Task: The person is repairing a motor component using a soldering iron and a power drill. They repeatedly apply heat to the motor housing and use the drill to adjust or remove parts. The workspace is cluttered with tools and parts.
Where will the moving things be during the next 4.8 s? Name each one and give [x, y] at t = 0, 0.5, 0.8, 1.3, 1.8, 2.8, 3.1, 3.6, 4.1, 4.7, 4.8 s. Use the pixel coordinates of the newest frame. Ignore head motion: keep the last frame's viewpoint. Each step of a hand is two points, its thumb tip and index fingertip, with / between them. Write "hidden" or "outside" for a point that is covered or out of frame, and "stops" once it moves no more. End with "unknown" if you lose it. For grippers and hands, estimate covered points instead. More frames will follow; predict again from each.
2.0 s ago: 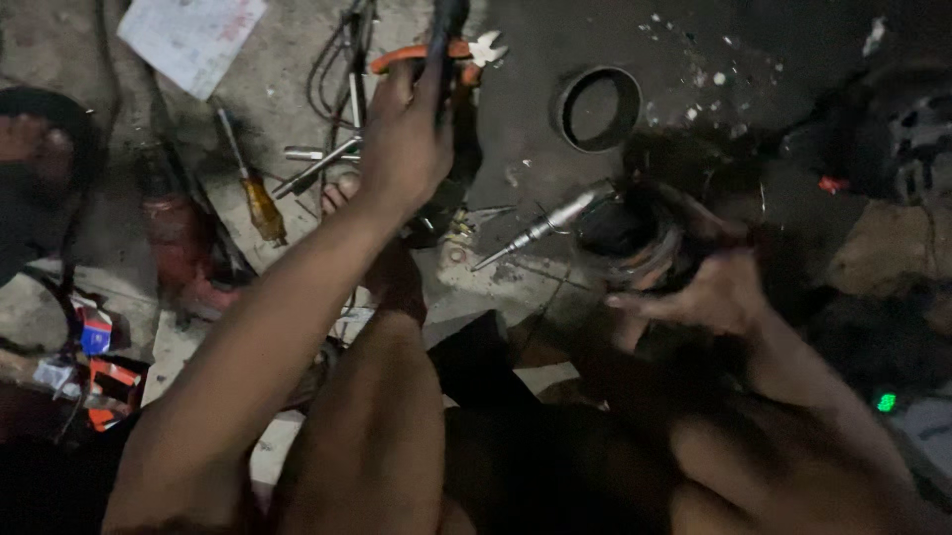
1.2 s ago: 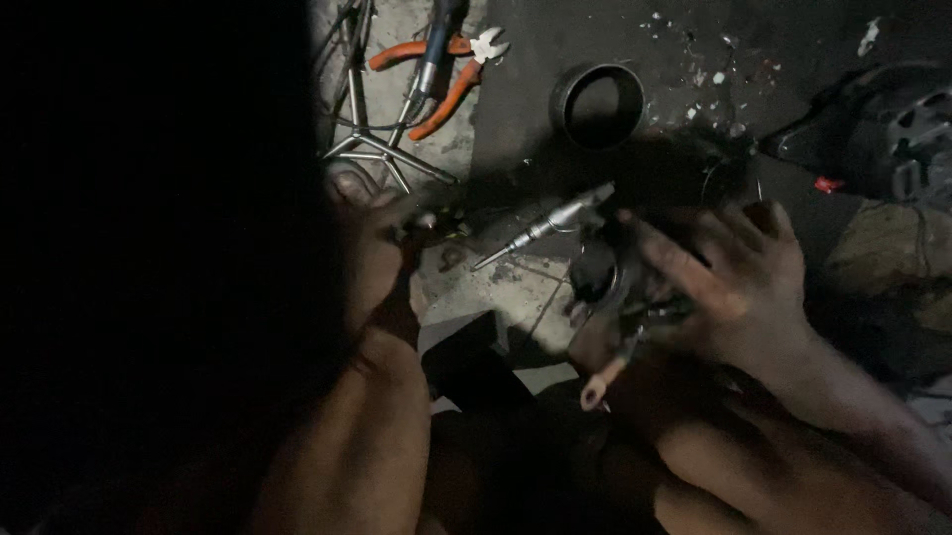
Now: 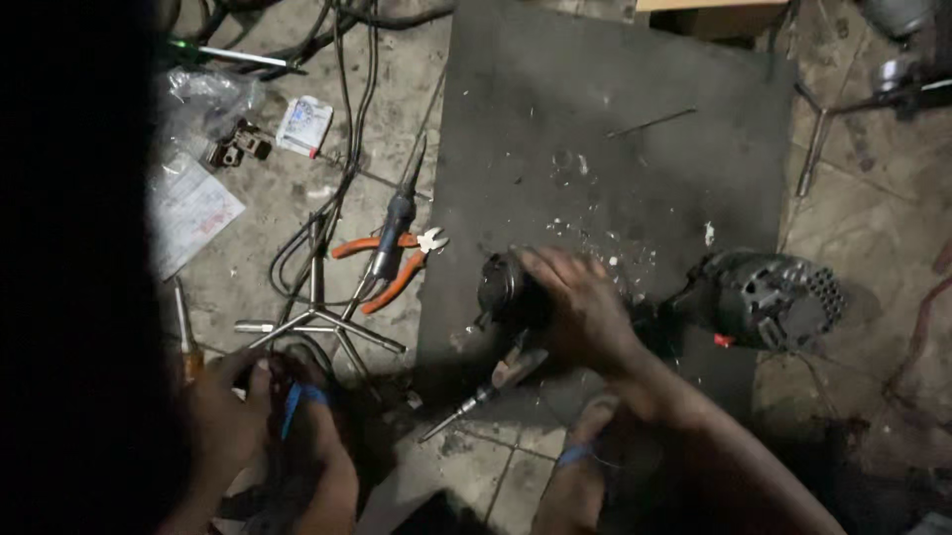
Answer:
red power drill: [87, 430] [80, 413] [68, 423] [67, 425] [215, 413] [242, 380] [249, 387] [267, 392] [316, 370] [297, 364] [297, 363]
dark cylindrical motor housing with cable lug: [521, 293] [514, 289] [510, 303] [502, 312] [500, 303] [479, 308] [475, 304] [486, 300] stops
left hand: [262, 370]/[243, 347] [148, 388]/[64, 383] [138, 401]/[38, 392] [164, 455]/[92, 410] [254, 434]/[209, 354] [283, 421]/[320, 316] [295, 413]/[332, 317] [307, 423]/[336, 325] [315, 406]/[335, 315] [300, 419]/[278, 377] [302, 413]/[282, 378]
right hand: [532, 337]/[531, 258] [517, 344]/[515, 247] [542, 329]/[488, 270] [534, 323]/[477, 276] [516, 340]/[485, 265] [523, 478]/[503, 432] [506, 373]/[460, 276] [513, 404]/[524, 394] [357, 361]/[322, 338] [360, 351]/[328, 337] [362, 352]/[328, 333]

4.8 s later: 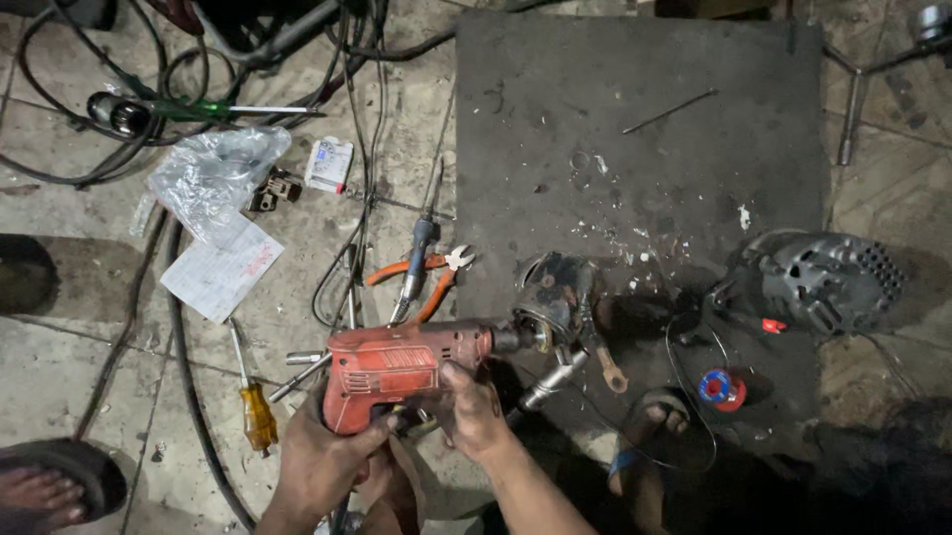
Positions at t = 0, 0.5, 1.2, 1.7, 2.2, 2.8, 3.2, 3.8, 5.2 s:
red power drill: [394, 367] [393, 361] [391, 363] [383, 383] [391, 371] [318, 393] [330, 396] [384, 384] [392, 365]
left hand: [391, 419]/[366, 388] [399, 411]/[356, 384] [387, 416]/[353, 379] [387, 429]/[358, 397] [385, 422]/[363, 399] [325, 447]/[310, 430] [332, 451]/[317, 435] [380, 434]/[365, 417] [389, 411]/[365, 381]
right hand: [443, 354]/[405, 340] [443, 348]/[417, 325] [439, 361]/[414, 334] [431, 392]/[414, 347] [424, 384]/[419, 341] [510, 353]/[542, 320] [526, 341]/[535, 321] [455, 402]/[456, 361] [441, 376]/[442, 334]

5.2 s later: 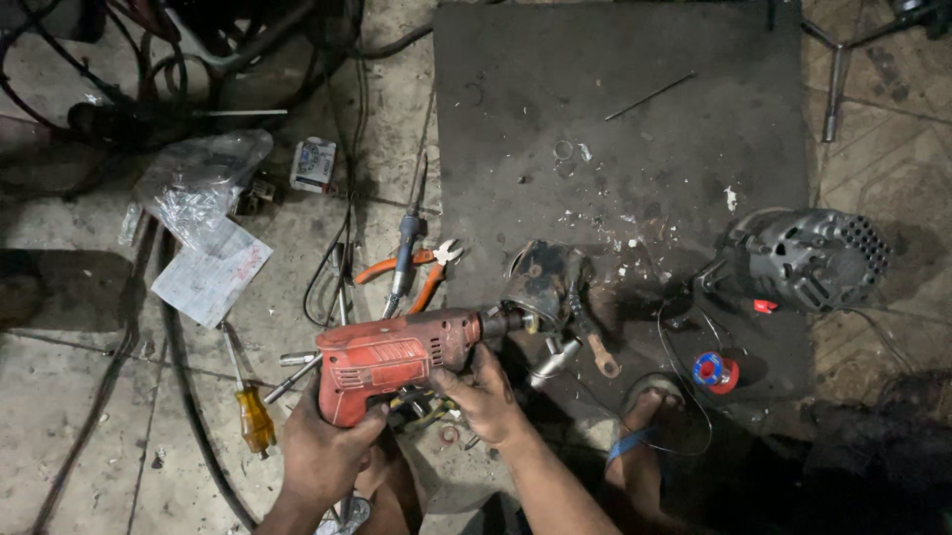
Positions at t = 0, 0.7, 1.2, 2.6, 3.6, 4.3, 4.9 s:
red power drill: [384, 360] [381, 360] [375, 360] [224, 375] [196, 361] [151, 392] [150, 390]
left hand: [383, 405]/[358, 377] [379, 413]/[354, 387] [374, 412]/[351, 384] [230, 405]/[235, 413] [178, 371]/[208, 381] [126, 404]/[172, 414] [127, 400]/[173, 407]
right hand: [433, 368]/[433, 327] [429, 373]/[427, 337] [423, 376]/[428, 337] [356, 453]/[367, 388] [524, 327]/[536, 321] [534, 332]/[537, 311] [520, 323]/[524, 322]

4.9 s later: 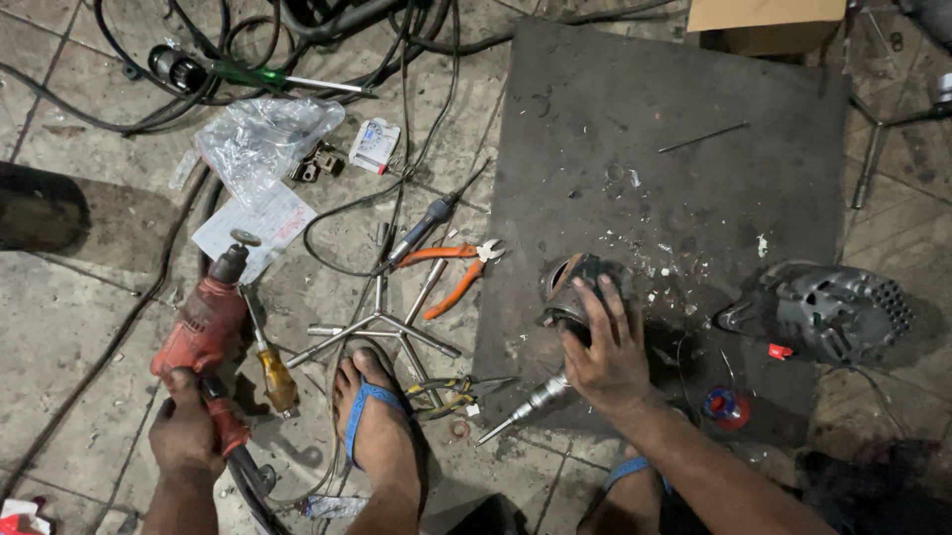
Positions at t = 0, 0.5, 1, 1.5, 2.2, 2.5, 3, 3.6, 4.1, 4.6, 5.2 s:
blue-handled soldering iron: [428, 223] [428, 223] [428, 223] [428, 223] [428, 223] [428, 223] [426, 228] [402, 286] [462, 413] [502, 396] [510, 393]
thin solder wire: hidden hidden hidden hidden hidden hidden hidden [613, 393] [590, 375] [582, 364] [580, 362]
left hand: [173, 343]/[208, 358] [188, 344]/[221, 368] [202, 343]/[216, 402] [201, 354]/[173, 403] [345, 330]/[325, 326] [363, 337]/[345, 329] [395, 287]/[376, 248] [398, 310]/[375, 288] [451, 436]/[439, 400] [500, 444]/[488, 406] [513, 444]/[494, 402]
right hand: [565, 329]/[570, 328] [716, 426]/[681, 369] [580, 358]/[545, 283] [605, 344]/[540, 305] [607, 338]/[535, 312] [611, 341]/[542, 315] [589, 408]/[610, 368] [621, 424]/[617, 401] [611, 406]/[610, 397] [595, 392]/[596, 386] [593, 393]/[590, 387]

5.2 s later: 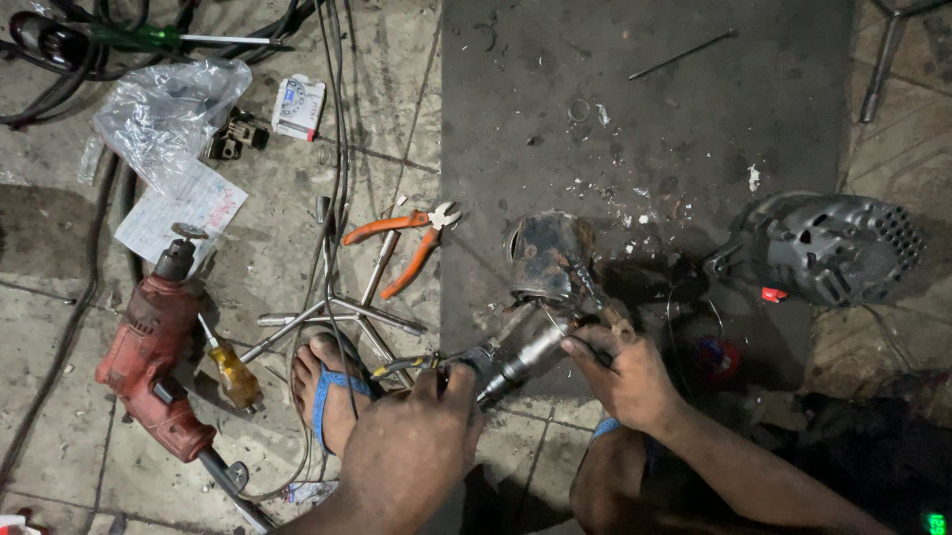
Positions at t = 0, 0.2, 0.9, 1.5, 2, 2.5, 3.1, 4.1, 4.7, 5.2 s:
blue-handled soldering iron: [467, 366] [469, 364] [476, 359] [475, 357] [476, 358] [477, 354] [435, 377] [445, 362] [444, 358] [446, 349]
thin solder wire: [553, 320] [554, 318] [557, 319] [559, 318] [558, 317] [558, 316] [579, 332] hidden hidden [547, 365]
left hand: [477, 417]/[455, 374] [479, 416]/[455, 377] [465, 411]/[459, 384] [482, 416]/[464, 380] [484, 417]/[465, 381] [473, 409]/[465, 379] [425, 428]/[419, 382] [444, 399]/[425, 373] [441, 391]/[430, 360] [446, 381]/[434, 346]
right hand: [569, 351]/[567, 344] [568, 348]/[567, 344] [570, 349]/[570, 344] [572, 349]/[576, 342] [569, 344]/[572, 336] [569, 347]/[574, 340] [607, 344]/[618, 337] [587, 320]/[532, 266] [578, 347]/[626, 288] [561, 380]/[560, 354]

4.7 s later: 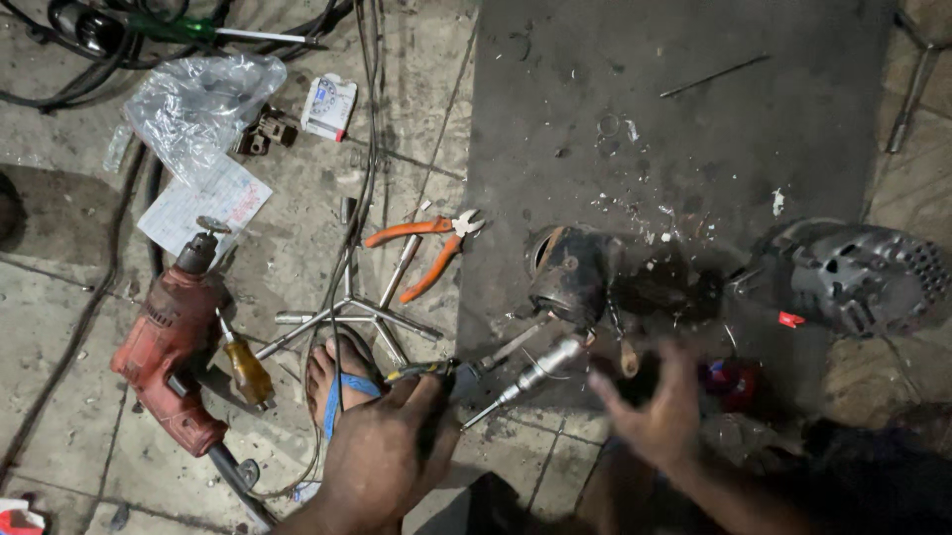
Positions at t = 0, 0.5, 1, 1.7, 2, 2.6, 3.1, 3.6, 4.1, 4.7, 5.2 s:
thin solder wire: hidden [555, 390] [569, 339] [559, 333] [559, 332] [559, 334] [560, 334] [560, 333] [559, 333] [563, 336] [568, 351]
left hand: [453, 418]/[442, 384] [458, 407]/[447, 370] [452, 408]/[447, 366] [456, 409]/[449, 368] [457, 407]/[450, 369] [457, 412]/[444, 362] [458, 410]/[445, 366] [456, 415]/[442, 366] [458, 409]/[443, 375] [456, 411]/[442, 369] [433, 427]/[423, 383]
right hand: [588, 376]/[640, 319] [568, 406]/[569, 379] [591, 373]/[594, 374] [580, 368]/[582, 365] [577, 366]/[578, 364] [572, 364]/[580, 364] [576, 365]/[576, 362] [576, 365]/[579, 365] [572, 362]/[578, 363] [577, 364]/[579, 366] [597, 365]/[596, 365]

